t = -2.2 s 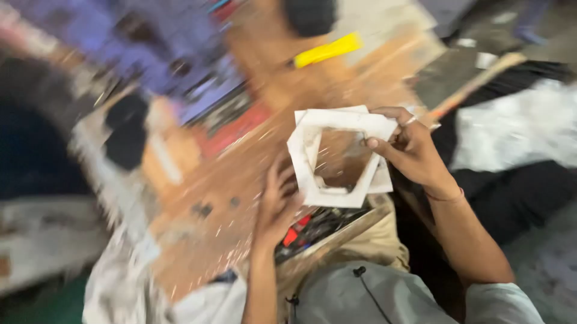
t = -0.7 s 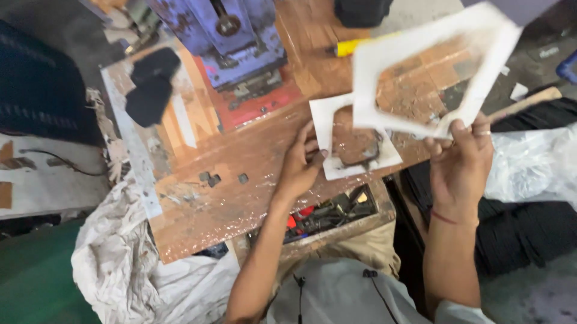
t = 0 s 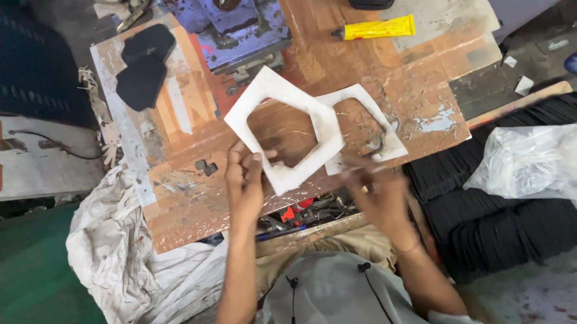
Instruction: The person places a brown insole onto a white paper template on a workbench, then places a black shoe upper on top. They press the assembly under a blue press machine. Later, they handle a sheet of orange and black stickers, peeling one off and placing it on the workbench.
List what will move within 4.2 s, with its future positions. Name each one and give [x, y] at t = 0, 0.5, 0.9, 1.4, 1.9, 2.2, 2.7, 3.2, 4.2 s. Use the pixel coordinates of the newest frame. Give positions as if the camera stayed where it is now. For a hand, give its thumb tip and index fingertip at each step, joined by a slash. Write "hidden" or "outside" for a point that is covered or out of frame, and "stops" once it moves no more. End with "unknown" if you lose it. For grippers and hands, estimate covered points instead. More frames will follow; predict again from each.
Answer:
white angular paper template with polygonal cutout: [283, 131] [301, 136] [304, 146] hidden hidden hidden hidden hidden hidden
white trapezoid paper template with stained cutout: [357, 129] [413, 134] [308, 131] [308, 140] stops
left hand: [258, 155]/[254, 138] [266, 145]/[263, 121] [265, 157]/[259, 132] [291, 188]/[276, 159] [286, 178]/[280, 160] [284, 179]/[281, 162] [281, 176]/[279, 158] [282, 179]/[280, 161] [291, 171]/[276, 146]
right hand: [345, 175]/[346, 158] [456, 162]/[445, 158] [334, 173]/[330, 160] [337, 180]/[341, 160] [338, 173]/[342, 159] [336, 175]/[342, 161] [336, 176]/[340, 163] stops

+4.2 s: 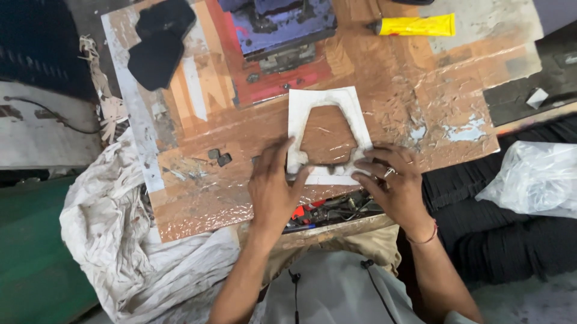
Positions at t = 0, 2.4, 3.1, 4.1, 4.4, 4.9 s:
left hand: [306, 166]/[293, 139] [295, 146]/[280, 127] [310, 166]/[294, 135] [310, 165]/[303, 147] [310, 164]/[313, 146] [324, 159]/[313, 139]

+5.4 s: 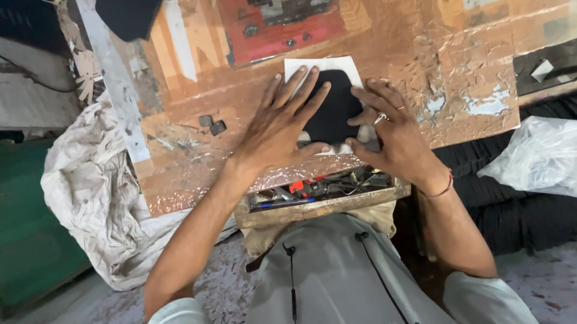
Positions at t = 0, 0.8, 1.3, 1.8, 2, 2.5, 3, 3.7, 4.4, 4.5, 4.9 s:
white trapezoid paper template with stained cutout: [329, 105] [331, 102] [327, 97] [328, 101] [327, 102] [330, 97] [315, 79] [289, 7] [289, 3] [291, 6] [290, 11]
black fabric shoe piece: [334, 106] [332, 104] [330, 99] [331, 103] [330, 104] [332, 99] [319, 81] [294, 18] [293, 20] [295, 25] [296, 34]
left hand: [326, 148]/[324, 83] [311, 150]/[309, 126] [304, 146]/[307, 124] [305, 149]/[310, 127] [299, 154]/[315, 132] [313, 148]/[316, 124] [307, 133]/[306, 110] [278, 59]/[272, 40] [278, 58]/[273, 41] [279, 57]/[274, 41] [275, 60]/[270, 45]
right hand: [351, 142]/[354, 125] [354, 142]/[356, 124] [350, 155]/[351, 125] [352, 154]/[353, 128] [353, 152]/[352, 130] [354, 148]/[355, 126] [357, 123]/[347, 100] [332, 49]/[322, 26] [326, 52]/[318, 29] [327, 50]/[319, 28] [331, 51]/[326, 30]

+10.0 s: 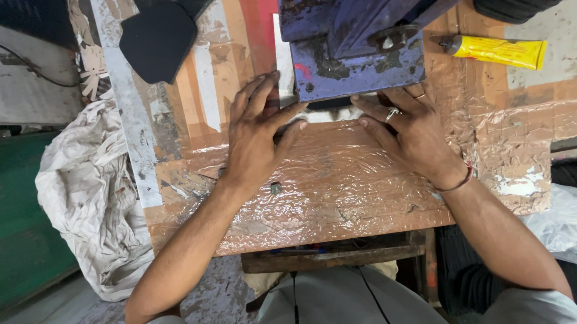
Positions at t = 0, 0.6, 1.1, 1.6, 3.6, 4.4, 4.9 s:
white trapezoid paper template with stained cutout: [325, 74] [326, 75] [326, 73] [331, 69] [341, 74] stops
black fabric shoe piece: [328, 102] [329, 103] [330, 100] [333, 93] [343, 95] stops
roll of brown packing tape: hidden hidden hidden hidden hidden [509, 182] [395, 193]
left hand: [304, 129]/[303, 108] [305, 130]/[303, 111] [305, 127]/[303, 108] [307, 122]/[298, 94] [275, 249]/[237, 213] [483, 281]/[526, 290] [377, 259]/[362, 250]
right hand: [362, 124]/[357, 103] [362, 127]/[356, 106] [362, 125]/[357, 104] [374, 114]/[379, 90] unknown

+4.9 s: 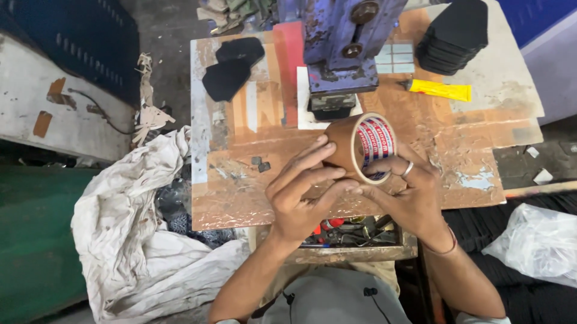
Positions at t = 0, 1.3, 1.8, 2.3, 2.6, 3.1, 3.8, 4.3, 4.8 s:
roll of brown packing tape: [362, 148] [550, 266] [501, 209] [463, 164] [469, 160] stops
strip of brown packing tape: hidden [347, 298] hidden hidden hidden [333, 130] [330, 132] [338, 129] [334, 133]
left hand: [352, 184]/[340, 171] [208, 255]/[206, 255] unknown
right hand: [354, 187]/[369, 170] [464, 221]/[470, 194] unknown

